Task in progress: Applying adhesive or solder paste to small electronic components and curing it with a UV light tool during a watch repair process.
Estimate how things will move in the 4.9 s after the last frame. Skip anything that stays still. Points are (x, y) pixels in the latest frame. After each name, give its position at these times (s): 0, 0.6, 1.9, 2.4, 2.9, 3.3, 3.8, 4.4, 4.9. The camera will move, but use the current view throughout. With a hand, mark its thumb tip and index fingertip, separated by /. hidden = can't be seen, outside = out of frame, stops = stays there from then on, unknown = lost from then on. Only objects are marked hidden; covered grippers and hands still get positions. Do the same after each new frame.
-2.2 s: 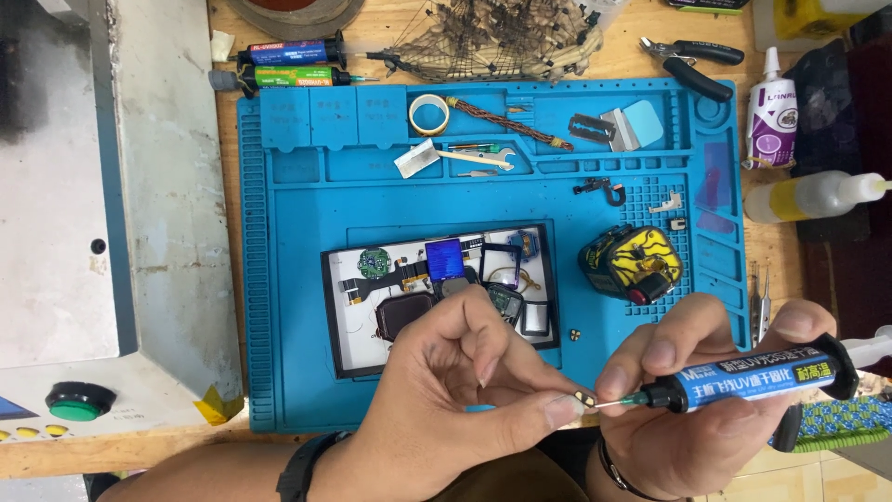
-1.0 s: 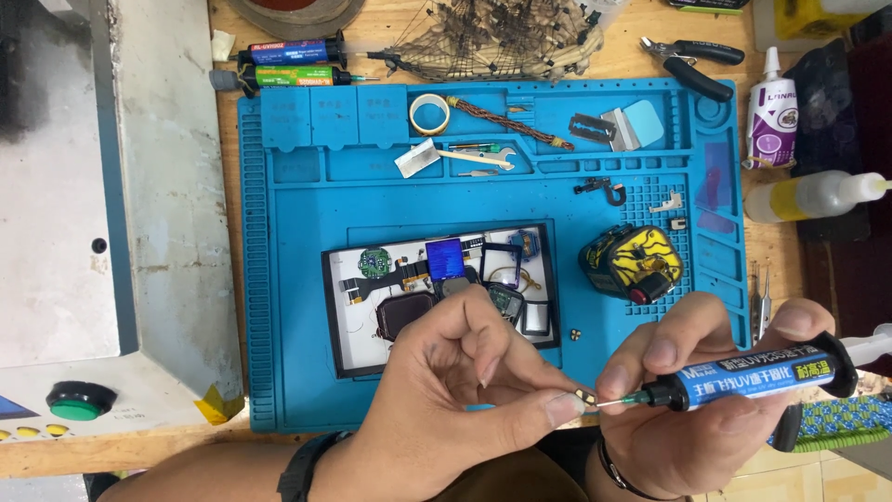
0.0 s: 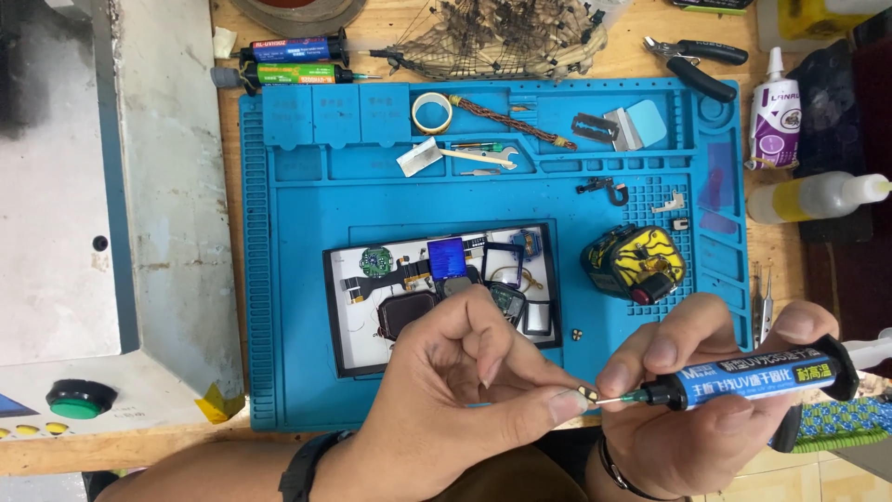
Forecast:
blue-labelled UV glue syringe: (754, 376) (751, 375) (809, 364) (766, 353) (784, 374) (799, 391) stops
tiny gold and black component: (587, 393) (585, 390) (554, 349) (547, 345) (554, 315) (563, 334) (597, 377) (592, 368) (598, 360)
yellow and black UV lamp: (634, 264) (634, 264) (634, 264) (634, 264) (634, 264) (634, 248) (622, 270) (624, 279) (634, 291)
left hand: (563, 402)/(486, 374) (562, 401)/(486, 373) (528, 369)/(469, 372) (532, 362)/(459, 381) (534, 322)/(462, 345) (550, 344)/(473, 348) (594, 383)/(509, 383) (595, 363)/(516, 372) (566, 373)/(527, 416)
right hand: (742, 403)/(776, 339) (737, 396)/(772, 334) (783, 380)/(848, 291) (752, 381)/(792, 293) (657, 371)/(725, 293) (768, 349)/(755, 270) (772, 373)/(748, 303) (768, 365)/(754, 300) (790, 383)/(752, 311)

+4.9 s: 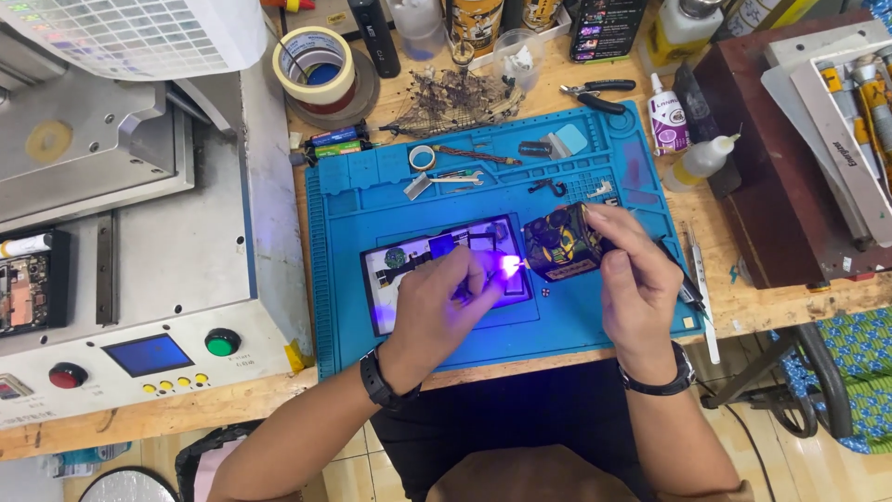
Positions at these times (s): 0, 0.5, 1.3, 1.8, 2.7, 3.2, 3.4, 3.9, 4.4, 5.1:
yellow and black UV lamp: (563, 241) (561, 244) (553, 225) (553, 234) (559, 239) (561, 240) stops
left hand: (500, 278)/(472, 298) (505, 273)/(468, 291) (513, 273)/(462, 274) (527, 273)/(470, 279) (521, 276)/(474, 283) (516, 277)/(469, 281) (527, 279)/(474, 283) (519, 280)/(469, 282) stops

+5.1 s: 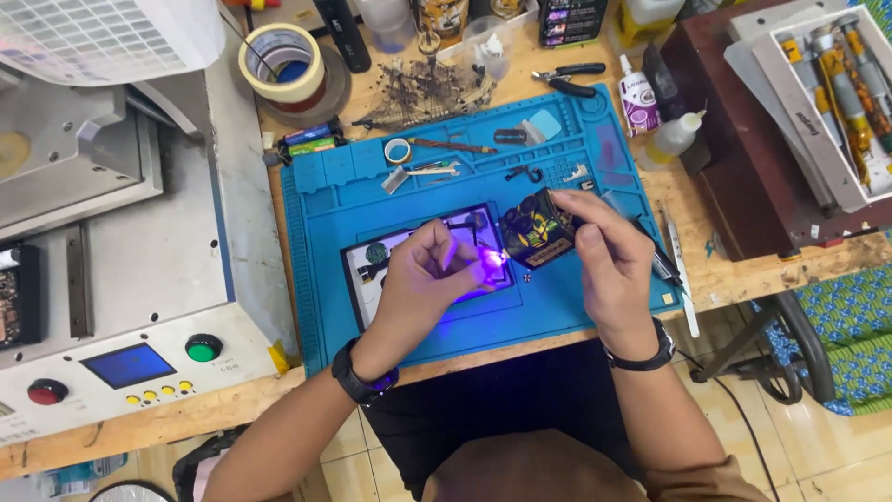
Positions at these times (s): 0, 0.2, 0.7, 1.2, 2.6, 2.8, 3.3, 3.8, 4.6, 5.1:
yellow and black UV lamp: (538, 229) (538, 230) (537, 228) (538, 231) (538, 230) (539, 230) (539, 232) (540, 230) (543, 231) (565, 249)
left hand: (494, 265)/(446, 272) (497, 267)/(449, 273) (498, 268)/(451, 274) (499, 271)/(451, 275) (497, 262)/(451, 272) (495, 263)/(450, 272) (496, 265)/(453, 266) (497, 263)/(454, 267) (495, 268)/(450, 278) (493, 286)/(467, 313)
right hand: (588, 220)/(559, 195) (589, 220)/(560, 196) (586, 220)/(559, 195) (586, 217)/(558, 196) (588, 222)/(560, 199) (590, 222)/(563, 198) (588, 225)/(561, 200) (591, 222)/(562, 198) (599, 228)/(571, 202) (633, 265)/(603, 234)

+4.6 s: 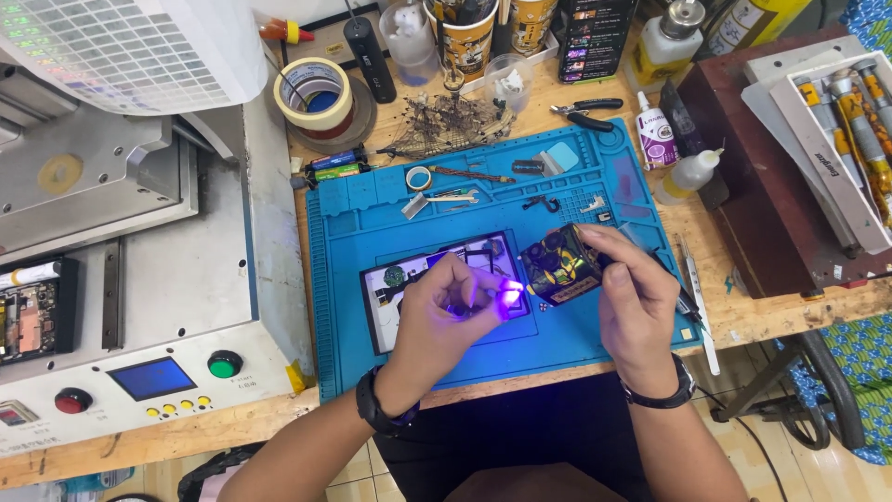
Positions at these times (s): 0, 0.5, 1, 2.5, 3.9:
tiny gold and black component: (513, 290) (521, 300) (527, 322) (525, 316) (546, 289)
yellow and black UV lamp: (562, 264) (586, 285) (610, 316) (634, 350) (582, 267)
left hand: (514, 298)/(469, 307) (512, 316)/(486, 342) (508, 330)/(477, 359) (506, 313)/(458, 312) (537, 289)/(535, 268)
right hand: (618, 263)/(590, 236) (652, 301)/(622, 269) (680, 319)/(655, 298) (667, 316)/(611, 288) (618, 262)/(601, 237)

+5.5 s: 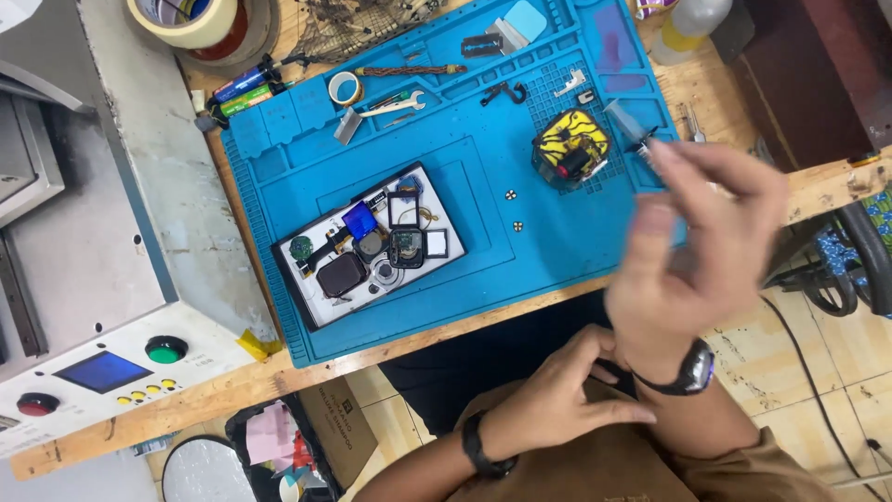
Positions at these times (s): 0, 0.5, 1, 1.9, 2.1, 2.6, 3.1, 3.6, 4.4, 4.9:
blue-labelled UV glue syringe: (652, 153) (652, 153) (652, 153) (652, 153) (652, 153) (652, 153) (659, 168) (743, 112) (657, 176) (659, 167)
tiny gold and black component: (511, 195) (511, 195) (511, 195) (511, 195) (511, 195) (511, 195) (498, 189) (482, 181) (456, 232) (461, 234)
left hand: (640, 414)/(625, 353) (670, 465)/(688, 393) (653, 419)/(661, 397) (518, 247)/(537, 240) (513, 241)/(523, 237) (527, 218)/(530, 190) (525, 214)/(534, 201) (479, 191)/(480, 143) (409, 227)/(408, 179) (409, 231)/(406, 186)

